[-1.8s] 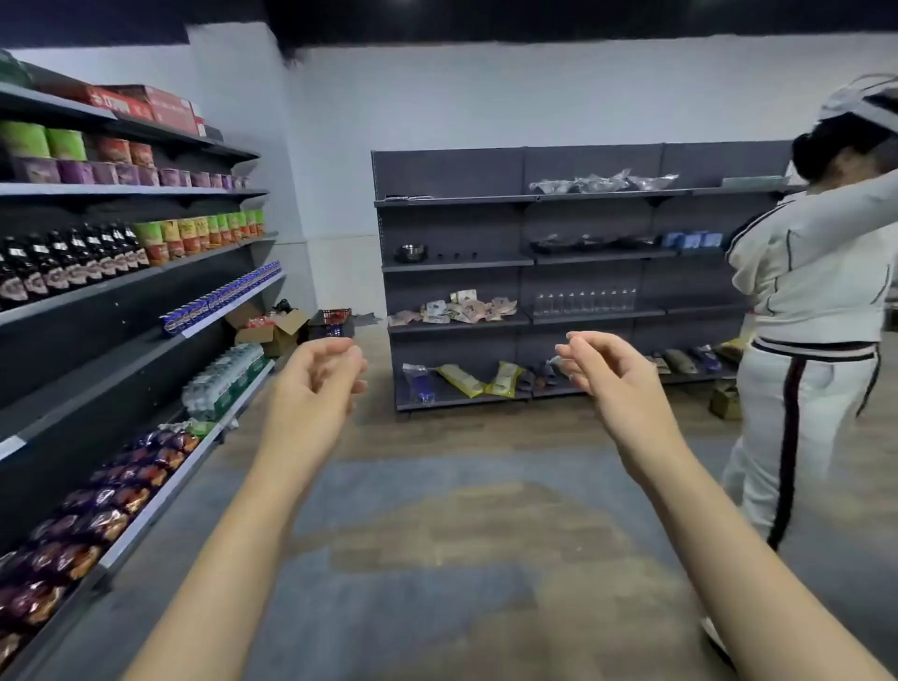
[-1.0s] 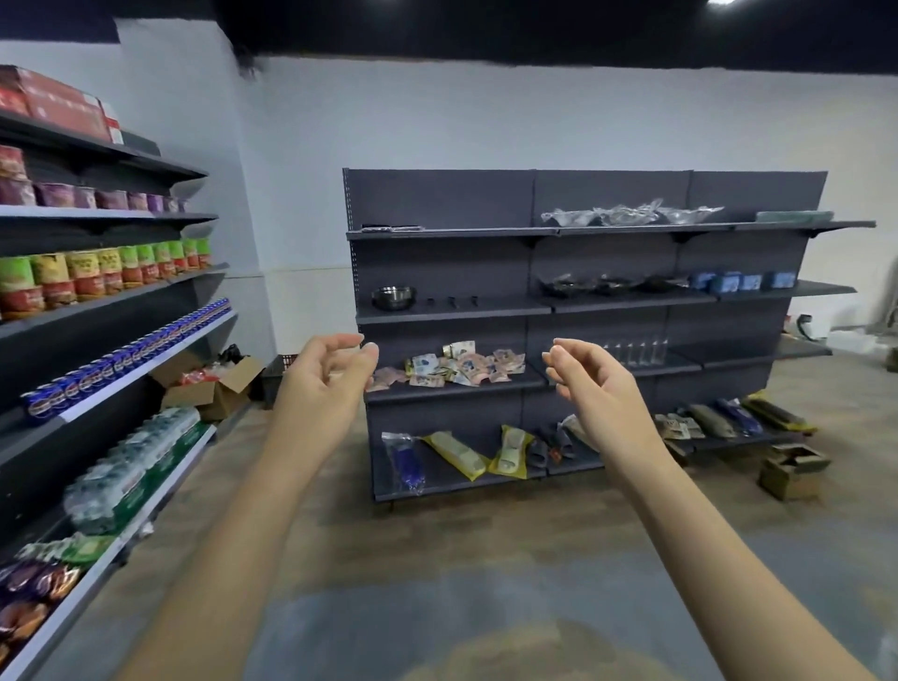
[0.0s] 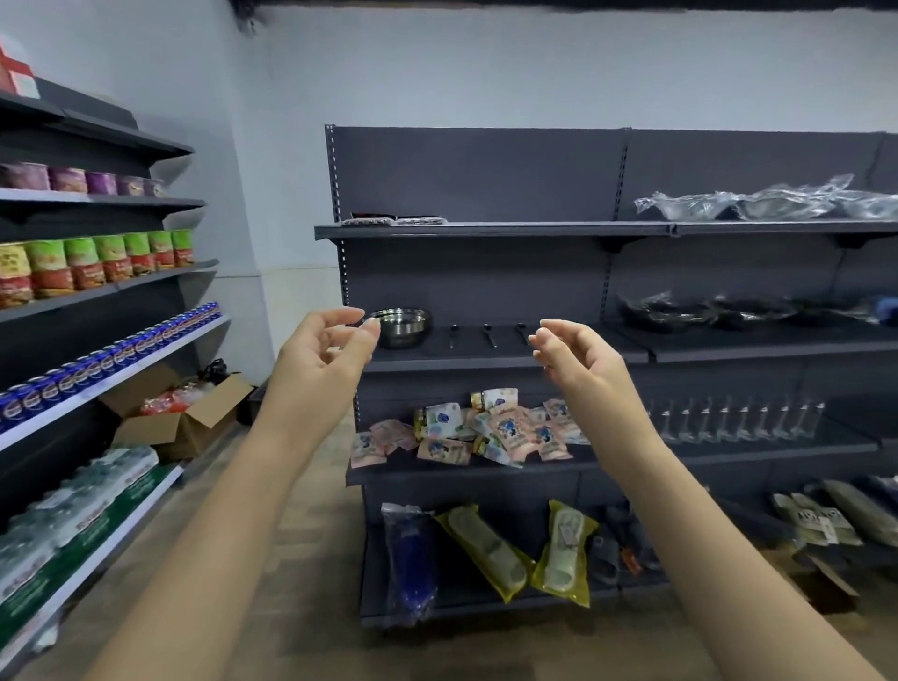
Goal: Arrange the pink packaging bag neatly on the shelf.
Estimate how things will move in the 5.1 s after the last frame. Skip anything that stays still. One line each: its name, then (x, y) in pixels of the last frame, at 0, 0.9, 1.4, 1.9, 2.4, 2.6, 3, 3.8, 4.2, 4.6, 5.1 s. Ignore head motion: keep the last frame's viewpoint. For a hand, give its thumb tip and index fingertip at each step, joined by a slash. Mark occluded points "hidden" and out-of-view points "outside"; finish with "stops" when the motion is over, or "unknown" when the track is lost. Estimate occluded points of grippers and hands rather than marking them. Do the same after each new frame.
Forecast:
pink detergent pouch: (368, 449) (368, 449) (368, 449) (368, 449) (368, 449) (368, 449) (368, 449) (368, 449) (365, 452) (367, 451) (392, 448)
left hand: (377, 317)/(375, 315) (411, 241)/(410, 238) (429, 239)/(428, 235) (424, 261)/(423, 258) (411, 368)/(412, 364) (403, 395)/(404, 396) (388, 412)/(389, 412) (376, 431)/(373, 424) (368, 440)/(364, 432) (354, 450)/(364, 434) (388, 446)/(392, 436)
right hand: (541, 331)/(535, 319) (471, 255)/(471, 252) (476, 251)/(475, 247) (472, 267)/(470, 264) (441, 370)/(437, 371) (433, 399)/(429, 401) (412, 416)/(409, 418) (389, 439)/(385, 426) (367, 463)/(361, 451) (381, 450)/(374, 449) (394, 432)/(390, 433)

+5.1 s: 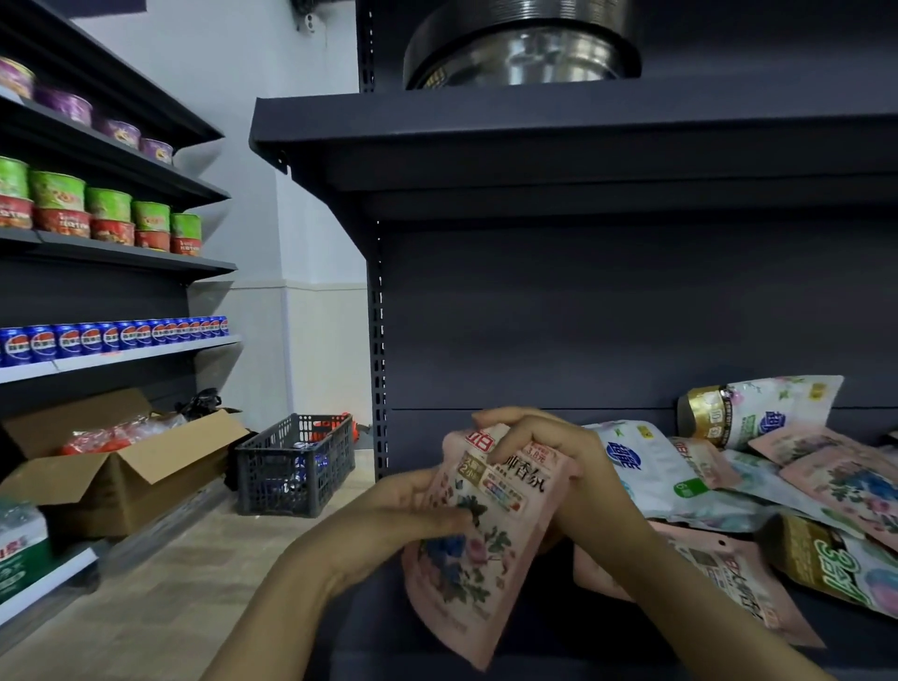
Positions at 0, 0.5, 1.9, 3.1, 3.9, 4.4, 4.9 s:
pink detergent pouch: (484, 541) (451, 454) (431, 436) (434, 436) (432, 373) stops
pink detergent pouch: hidden hidden (518, 521) (523, 502) (527, 468) (497, 467) (463, 466)
left hand: (476, 528)/(488, 489) (459, 482)/(441, 444) (427, 477)/(416, 433) (434, 482)/(405, 435) (502, 453)/(516, 454) unknown
right hand: (497, 471)/(488, 464) (461, 506)/(459, 455) (480, 487)/(489, 475) (515, 463)/(519, 429) (566, 429)/(557, 439) (498, 567)/(457, 499) (477, 523)/(460, 490)

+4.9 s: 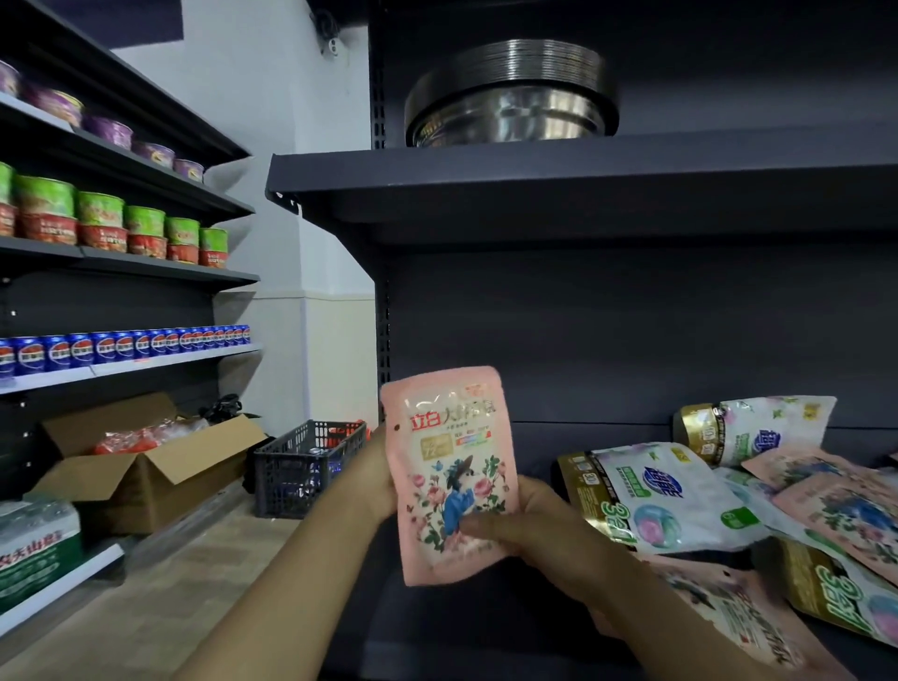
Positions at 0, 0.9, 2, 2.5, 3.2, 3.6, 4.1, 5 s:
pink detergent pouch: (452, 475) (431, 464) (432, 453) (433, 445) (430, 450) (425, 451) (428, 399) (428, 399)
pink detergent pouch: (730, 615) (730, 615) (730, 615) (730, 615) (730, 615) (730, 615) (673, 599) (572, 489)
left hand: (428, 413)/(451, 433) (414, 516)/(408, 481) (434, 526)/(437, 486) (435, 514)/(438, 479) (423, 492)/(420, 471) (415, 484)/(385, 468) (677, 588)/(654, 537) (580, 487)/(537, 441)
right hand: (462, 527)/(449, 496) (455, 505)/(456, 480) (431, 522)/(449, 483) (431, 499)/(453, 469) (430, 505)/(467, 472) (489, 503)/(498, 504) (682, 527)/(678, 499) (590, 509)/(670, 478)

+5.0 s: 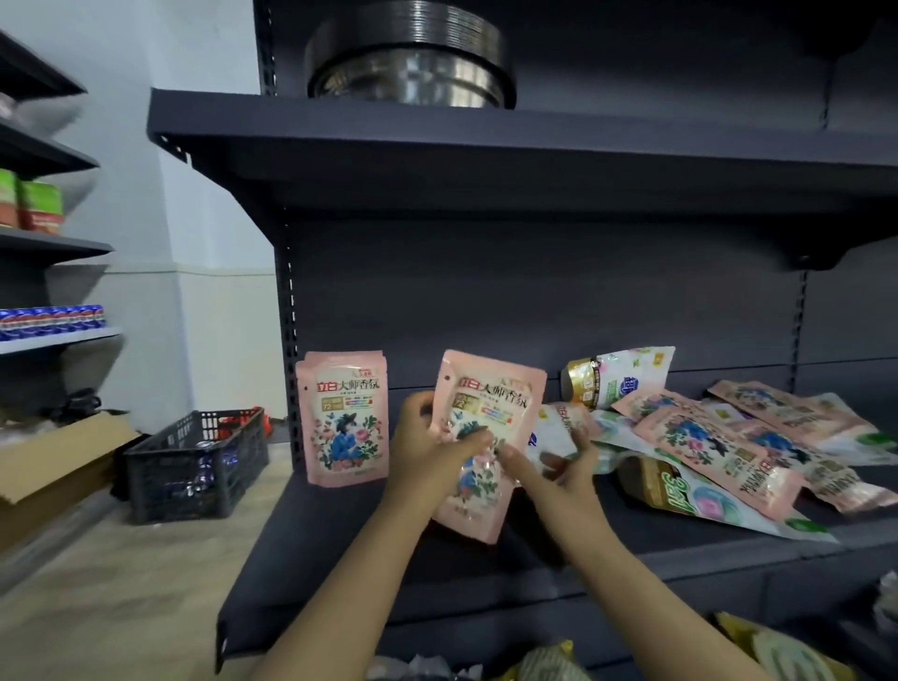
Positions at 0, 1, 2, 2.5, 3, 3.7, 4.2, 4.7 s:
pink detergent pouch: (480, 442) (346, 433) (339, 436) stops
pink detergent pouch: (422, 461) (422, 461) (422, 461) (422, 461) (422, 461) (525, 473) (506, 426) (467, 461)
white and gold detergent pouch: (558, 438) (558, 438) (558, 438) (558, 438) (542, 441) (545, 426) (561, 468) (555, 459)
left hand: (490, 432)/(451, 397) (333, 486)/(329, 463) (337, 506)/(315, 463) (342, 483)/(292, 453) (367, 452)/(356, 447) (506, 469)/(504, 467) (482, 453)/(494, 444) (480, 498)/(488, 511)
right hand: (499, 450)/(561, 418) (356, 482)/(361, 450) (346, 504)/(363, 467) (420, 482)/(424, 458) (471, 461)/(469, 451) (573, 471)/(556, 453) (612, 363)/(571, 372) (455, 471)/(402, 432)

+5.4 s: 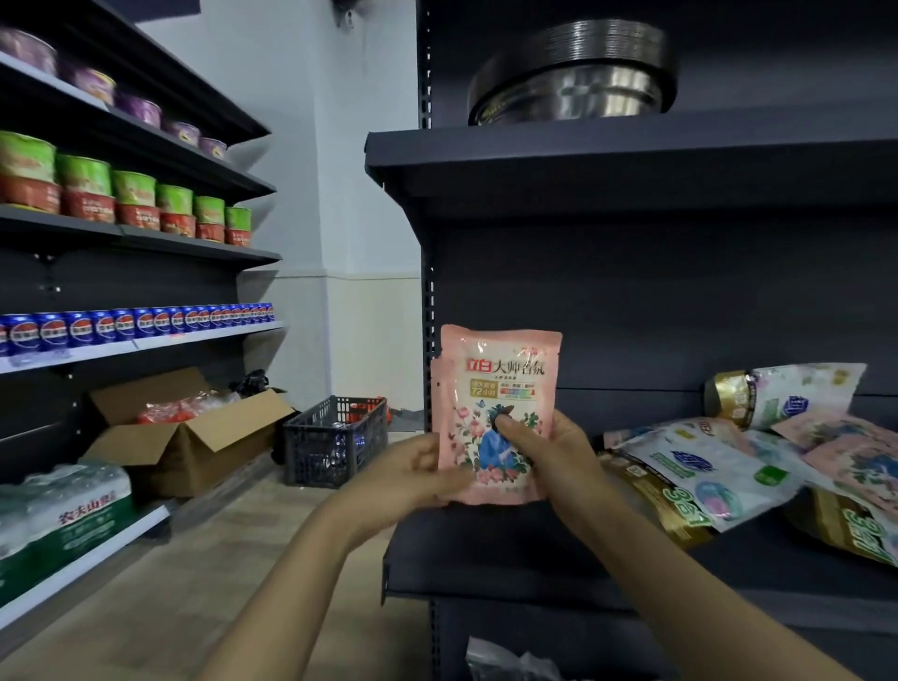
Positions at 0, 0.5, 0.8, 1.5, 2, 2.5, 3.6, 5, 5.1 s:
pink detergent pouch: (497, 416) (467, 452) (476, 447) (475, 443) (475, 375) stops
pink detergent pouch: (859, 470) (859, 470) (859, 470) (859, 470) (859, 470) outside (888, 386) (476, 466) (475, 465)
left hand: (473, 465)/(476, 447) (464, 522)/(446, 465) (470, 514)/(451, 461) (476, 511)/(440, 454) (643, 414)/(630, 395) outside/(874, 428) (807, 410)/(777, 401) (452, 542)/(439, 508) (448, 538)/(441, 508)
right hand: (495, 422)/(489, 410) (477, 513)/(487, 458) (496, 505)/(504, 467) (492, 499)/(511, 467) (667, 469)/(662, 458) outside (827, 395)/outside (492, 540)/(493, 489) (494, 538)/(496, 488)

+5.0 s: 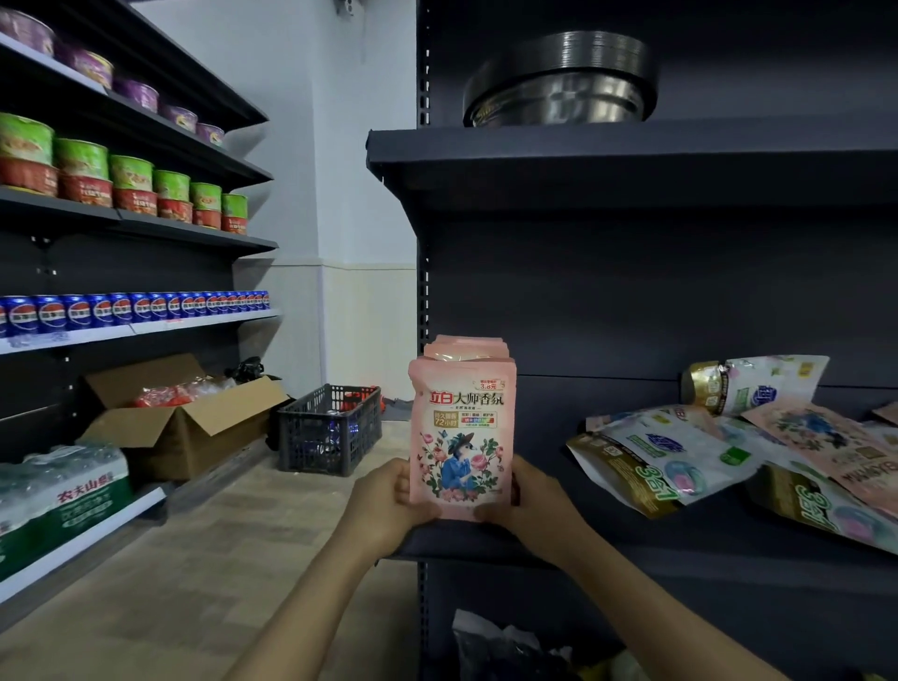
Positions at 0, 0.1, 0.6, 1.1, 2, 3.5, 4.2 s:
pink detergent pouch: (681, 416) (681, 416) (681, 416) (681, 416) (681, 416) (690, 375) (562, 347)
left hand: (441, 509)/(429, 479) (437, 506)/(431, 479) (432, 502)/(437, 473) (437, 507)/(434, 466) (732, 413)/(717, 387) (703, 377)/(679, 376) (576, 356)/(549, 359)
right hand: (477, 507)/(479, 463) (479, 505)/(482, 462) (474, 505)/(478, 465) (472, 507)/(477, 462) (741, 445)/(735, 437) (730, 376)/(745, 311) (585, 394)/(585, 383)

